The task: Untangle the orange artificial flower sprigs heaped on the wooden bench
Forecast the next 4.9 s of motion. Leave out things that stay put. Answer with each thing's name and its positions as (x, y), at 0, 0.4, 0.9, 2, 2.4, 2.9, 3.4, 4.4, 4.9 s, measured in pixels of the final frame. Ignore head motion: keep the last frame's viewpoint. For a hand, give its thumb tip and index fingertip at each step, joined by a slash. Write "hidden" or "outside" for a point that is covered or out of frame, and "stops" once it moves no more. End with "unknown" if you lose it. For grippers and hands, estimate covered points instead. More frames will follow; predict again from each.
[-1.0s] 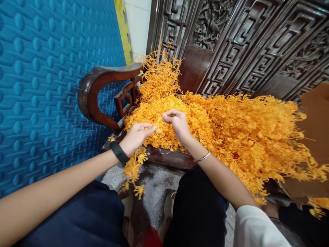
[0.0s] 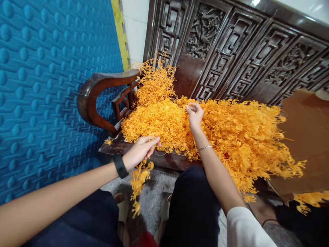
orange artificial flower sprig: (140, 175) (134, 173) (131, 170) (137, 181) (133, 173) (147, 159) (145, 157) (134, 157) (136, 152)
left hand: (162, 140)/(162, 150) (162, 133)/(162, 147) (161, 134)/(155, 148) (164, 141)/(157, 159) (152, 139)/(149, 145) (150, 132)/(145, 134) (150, 130)/(147, 129) (139, 132)/(140, 137) (144, 137)/(146, 122)
right hand: (188, 106)/(189, 105) (173, 112)/(172, 107) (159, 118)/(157, 123) (187, 107)/(185, 106) (177, 113)/(178, 106) (150, 132)/(153, 135) (146, 137)/(147, 136) (173, 114)/(172, 111) (154, 130)/(156, 133)

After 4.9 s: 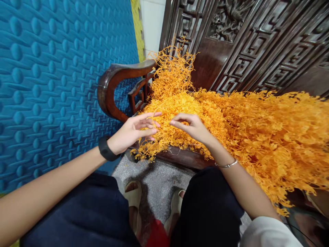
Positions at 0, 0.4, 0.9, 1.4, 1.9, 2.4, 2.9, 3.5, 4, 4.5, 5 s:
orange artificial flower sprig: (150, 145) (153, 154) (154, 147) (143, 162) (152, 157) (155, 151) (153, 148) (150, 154) (149, 157) (154, 152) (158, 146)
left hand: (159, 130)/(161, 114) (170, 130)/(161, 128) (167, 125)/(160, 133) (170, 130)/(161, 141) (160, 134)/(161, 137) (163, 137)/(161, 130) (162, 135)/(161, 127) (163, 136)/(156, 145) (164, 132)/(153, 144) (174, 136)/(167, 143) (172, 130)/(171, 129)
right hand: (170, 123)/(171, 126) (154, 147)/(161, 139) (166, 128)/(167, 129) (176, 123)/(179, 126) (191, 109)/(190, 108) (164, 131)/(170, 140) (160, 131)/(160, 133) (166, 134)/(169, 134) (188, 115)/(191, 118) (193, 108)/(196, 107) (179, 125)/(178, 128)

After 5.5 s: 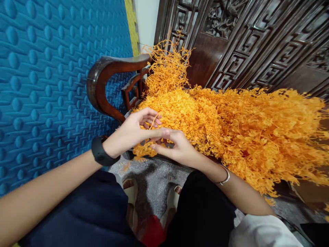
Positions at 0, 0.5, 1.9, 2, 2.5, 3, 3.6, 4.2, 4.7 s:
orange artificial flower sprig: (145, 146) (150, 148) (149, 144) (149, 144) (148, 146) (146, 150) (146, 163) (150, 146) (151, 150)
left hand: (167, 133)/(162, 121) (163, 136)/(159, 123) (164, 126)/(159, 118) (163, 126)/(159, 119) (160, 127)/(157, 120) (159, 131)/(154, 124) (159, 137)/(152, 133) (159, 122)/(156, 118) (163, 128)/(159, 117)
right hand: (153, 147)/(152, 147) (164, 130)/(166, 131) (170, 120)/(173, 119) (171, 121)/(172, 119) (169, 120)/(171, 120) (162, 127)/(165, 123) (204, 98)/(207, 100) (185, 104)/(185, 101) (162, 137)/(159, 127)

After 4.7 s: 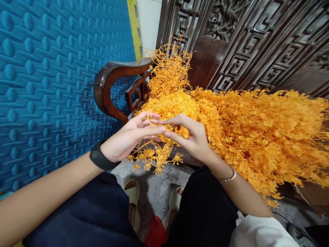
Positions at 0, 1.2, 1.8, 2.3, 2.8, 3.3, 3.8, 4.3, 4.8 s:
orange artificial flower sprig: (154, 150) (149, 155) (145, 150) (151, 142) (154, 141) (150, 141) (147, 141) (155, 137) (153, 141)
left hand: (166, 129)/(161, 118) (174, 129)/(167, 131) (161, 130)/(154, 126) (164, 124)/(162, 117) (162, 112)/(166, 119) (158, 107)/(164, 115) (157, 107)/(163, 114) (164, 121)/(161, 113) (169, 140)/(165, 134)
right hand: (164, 137)/(161, 128) (175, 119)/(179, 117) (190, 101)/(192, 97) (170, 122)/(172, 131) (170, 125)/(169, 125) (166, 128)/(166, 120) (161, 138)/(160, 129) (168, 132)/(168, 127) (166, 132)/(170, 123)

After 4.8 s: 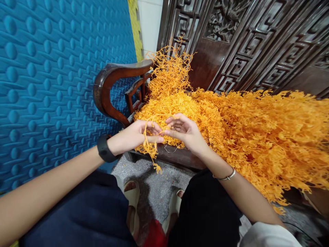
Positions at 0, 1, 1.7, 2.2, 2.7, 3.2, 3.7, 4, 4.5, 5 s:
orange artificial flower sprig: (151, 143) (159, 143) (147, 147) (156, 142) (161, 144) (168, 140) (176, 128) (172, 133) (174, 131) (175, 132)
left hand: (168, 142)/(164, 136) (171, 124)/(166, 131) (159, 126)/(157, 131) (159, 115)/(162, 127) (164, 124)/(163, 132) (164, 127)/(162, 124) (163, 133)/(159, 134) (161, 134)/(153, 134) (150, 137)/(147, 138) (151, 132)/(144, 136)
right hand: (165, 133)/(168, 125) (171, 119)/(173, 118) (187, 107)/(189, 99) (184, 110)/(182, 109) (159, 145)/(160, 140) (174, 124)/(175, 125) (214, 101)/(211, 103) (207, 108)/(208, 112) (217, 108)/(213, 115) (218, 103)/(220, 116)

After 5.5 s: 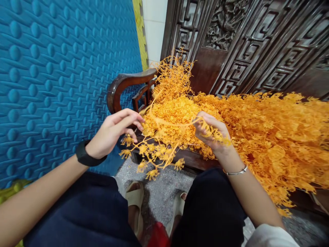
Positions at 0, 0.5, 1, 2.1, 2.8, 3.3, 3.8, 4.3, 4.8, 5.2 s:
orange artificial flower sprig: (167, 136) (172, 185) (159, 145) (140, 150) (145, 146) (141, 148) (139, 145) (136, 150) (137, 149) (145, 145)
left hand: (140, 116)/(143, 120) (165, 160)/(163, 128) (164, 142)/(156, 147) (164, 139)/(159, 148) (154, 125)/(149, 131) (154, 126)/(149, 135) (153, 125)/(146, 133) (148, 129)/(140, 137) (149, 128)/(142, 136) (155, 120)/(149, 129)
right hand: (202, 119)/(199, 123) (160, 158)/(159, 159) (175, 148)/(168, 137) (211, 100)/(213, 100) (177, 110)/(172, 112) (171, 119)/(170, 115) (172, 121)/(173, 116) (202, 108)/(207, 105) (190, 102)/(192, 96) (165, 122)/(162, 123)

